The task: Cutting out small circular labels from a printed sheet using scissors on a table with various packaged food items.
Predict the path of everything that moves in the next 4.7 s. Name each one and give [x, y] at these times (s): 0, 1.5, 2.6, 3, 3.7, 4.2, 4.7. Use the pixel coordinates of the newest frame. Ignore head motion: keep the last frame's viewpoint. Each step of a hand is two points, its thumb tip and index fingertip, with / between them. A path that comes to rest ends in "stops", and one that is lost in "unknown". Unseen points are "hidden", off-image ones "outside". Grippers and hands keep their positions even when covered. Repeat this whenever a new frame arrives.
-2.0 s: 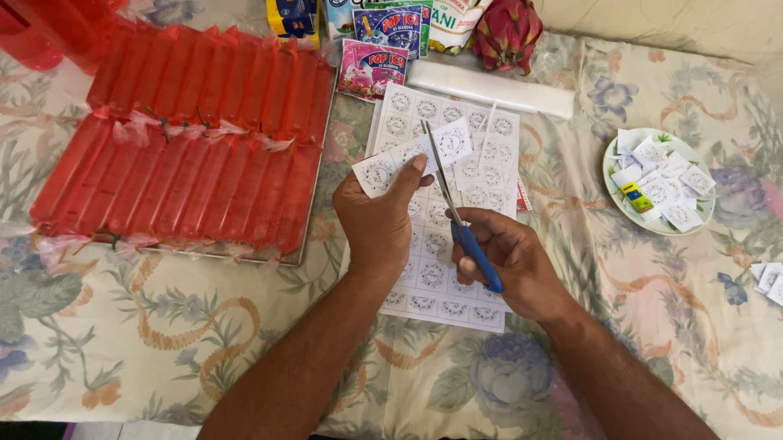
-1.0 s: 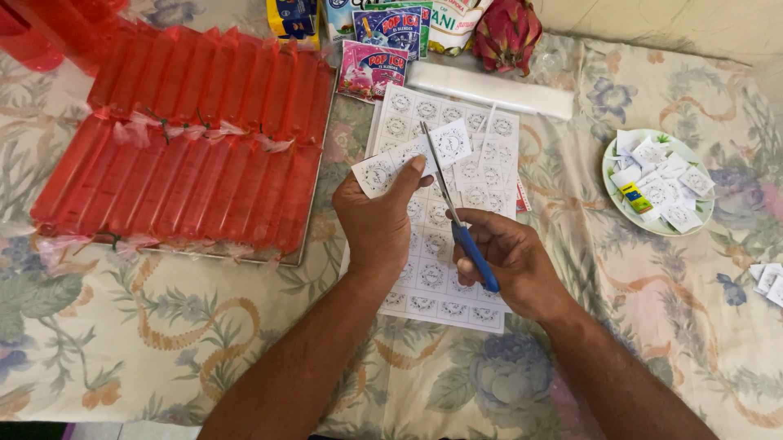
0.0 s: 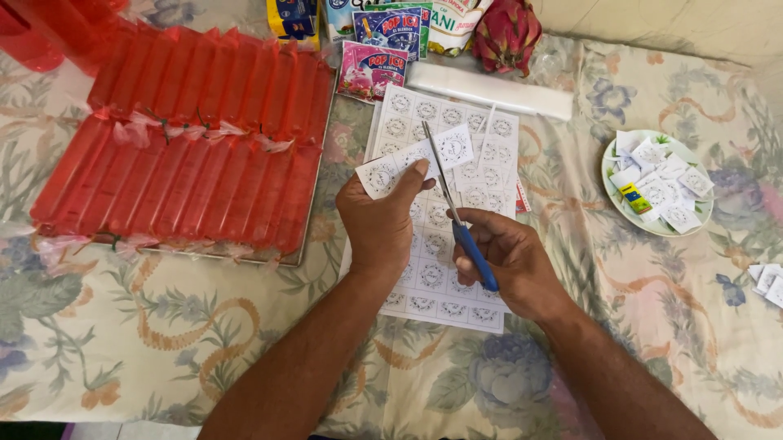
blue-handled scissors: [456, 220] [504, 183] [460, 220] stops
white paper label strip: [414, 160] [449, 168] [431, 152] stops
left hand: [428, 166]/[409, 152] [439, 171]/[430, 162] [423, 160]/[410, 147] stops
right hand: [457, 264]/[453, 215] [496, 219]/[496, 185] [465, 261]/[454, 219] stops

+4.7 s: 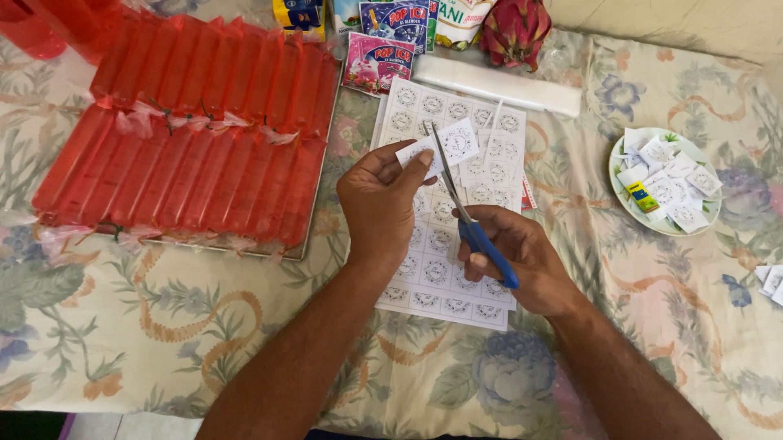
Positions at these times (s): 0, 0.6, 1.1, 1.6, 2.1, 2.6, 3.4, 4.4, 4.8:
white paper label strip: [437, 149] [436, 149] [434, 149] [433, 149] [432, 150] [433, 149] [432, 148] [430, 150] [415, 158]

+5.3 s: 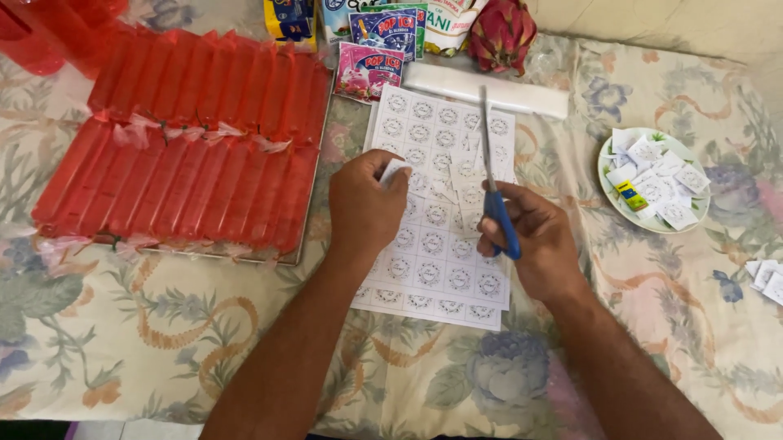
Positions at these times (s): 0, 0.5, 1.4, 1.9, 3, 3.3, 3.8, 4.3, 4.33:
blue-handled scissors: [491, 186] [559, 155] [503, 184] [521, 178] [562, 158] [557, 162] [504, 182] [460, 213] [460, 213]
white paper label strip: [470, 202] [470, 202] [479, 195] [487, 189] [488, 204] [480, 205] [410, 177] [379, 165] [379, 165]
left hand: [403, 174]/[402, 169] [411, 191]/[396, 167] [476, 245]/[469, 214] [481, 213]/[464, 185] [481, 212]/[472, 178] [511, 236]/[503, 212] [444, 177]/[443, 179] [416, 162]/[400, 142] [416, 163]/[401, 144]
right hand: [484, 225]/[486, 190] [538, 187]/[552, 159] [482, 221]/[507, 184] [489, 212]/[527, 169] [524, 195]/[560, 155] [515, 196]/[554, 161] [495, 217]/[500, 181] [465, 251]/[455, 214] [465, 252]/[455, 215]

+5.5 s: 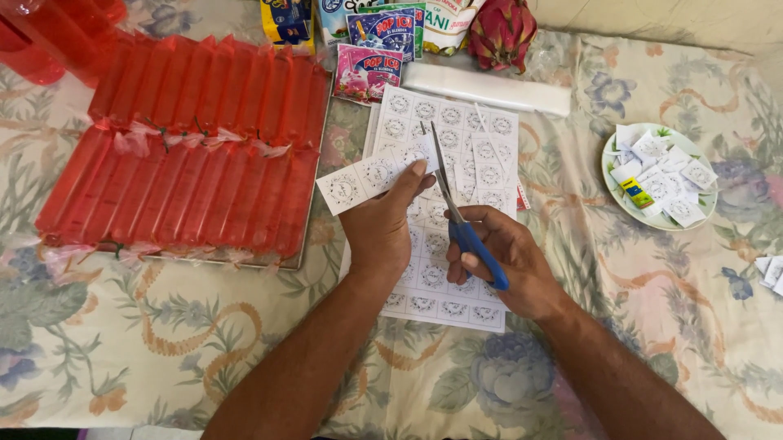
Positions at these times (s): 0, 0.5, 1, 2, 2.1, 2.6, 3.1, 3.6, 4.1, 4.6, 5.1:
blue-handled scissors: [458, 218] [458, 218] [457, 218] [456, 218] [456, 218] [455, 218] [456, 217] [458, 216] [458, 217] [478, 196] [529, 173]
white paper label strip: [377, 175] [378, 175] [377, 175] [375, 175] [375, 174] [375, 174] [378, 175] [379, 175] [380, 176] [390, 177] [452, 209]
left hand: [423, 170]/[402, 152] [422, 172]/[400, 152] [422, 171]/[400, 150] [420, 170]/[402, 154] [419, 171]/[402, 155] [419, 172]/[402, 155] [422, 176]/[404, 157] [422, 179]/[404, 156] [424, 180]/[404, 158] [433, 179]/[418, 159] [491, 214]/[484, 204]
right hand: [464, 259]/[449, 217] [464, 259]/[450, 217] [463, 260]/[451, 217] [460, 261]/[450, 215] [459, 261]/[450, 215] [457, 261]/[450, 215] [456, 260]/[450, 214] [459, 260]/[452, 214] [458, 259]/[454, 213] [471, 240]/[472, 196] [501, 214]/[523, 164]

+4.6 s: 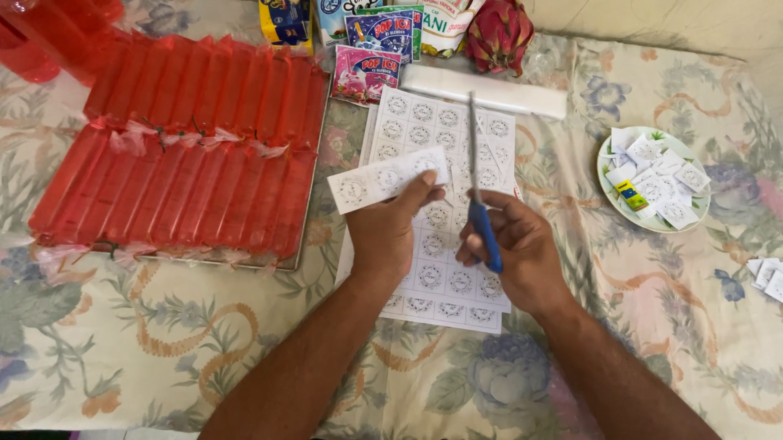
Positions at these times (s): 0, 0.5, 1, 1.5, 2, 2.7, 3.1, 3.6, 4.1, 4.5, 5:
blue-handled scissors: [476, 198] [526, 175] [540, 171] [485, 194] [455, 220] stops
white paper label strip: [388, 178] [449, 210] [462, 202] [399, 155] [409, 160] stops
left hand: [430, 180]/[417, 160] [488, 216]/[482, 206] [467, 204]/[459, 201] [405, 157]/[391, 153] [418, 164]/[399, 158] [425, 167]/[407, 159] stops
right hand: [469, 241]/[470, 197] [499, 215]/[520, 166] [506, 209]/[536, 162] [487, 232]/[479, 195] [462, 263]/[449, 218] stops

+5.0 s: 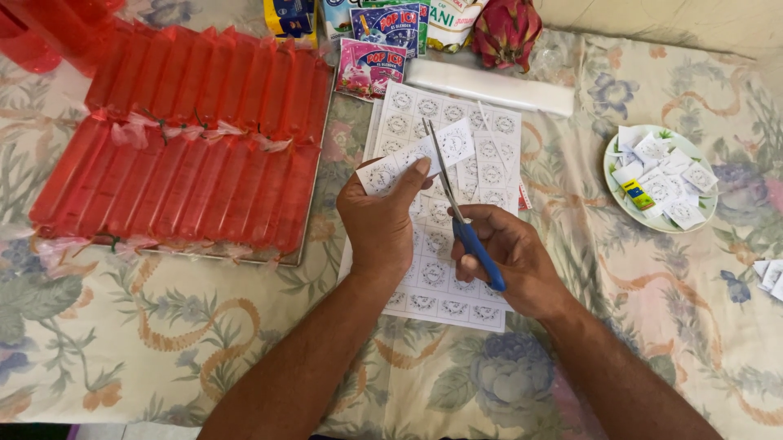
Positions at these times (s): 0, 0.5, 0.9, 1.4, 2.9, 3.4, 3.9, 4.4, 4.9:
blue-handled scissors: [459, 216] [458, 216] [459, 217] [458, 216] [458, 217] [460, 217] [519, 177] [529, 170] [480, 200]
white paper label strip: [415, 156] [415, 157] [415, 156] [414, 156] [410, 157] [397, 167] [463, 203] [474, 190] [428, 142]
left hand: [429, 162]/[411, 156] [430, 162]/[411, 155] [428, 162]/[409, 155] [428, 162]/[410, 155] [425, 162]/[406, 153] [425, 166]/[407, 157] [482, 199]/[472, 199] [462, 194]/[459, 191] [413, 160]/[407, 149]
right hand: [463, 260]/[454, 212] [462, 261]/[454, 213] [461, 260]/[453, 212] [460, 259]/[452, 212] [458, 262]/[454, 212] [459, 260]/[455, 212] [495, 220]/[511, 175] [506, 207]/[521, 168] [480, 239]/[475, 200]

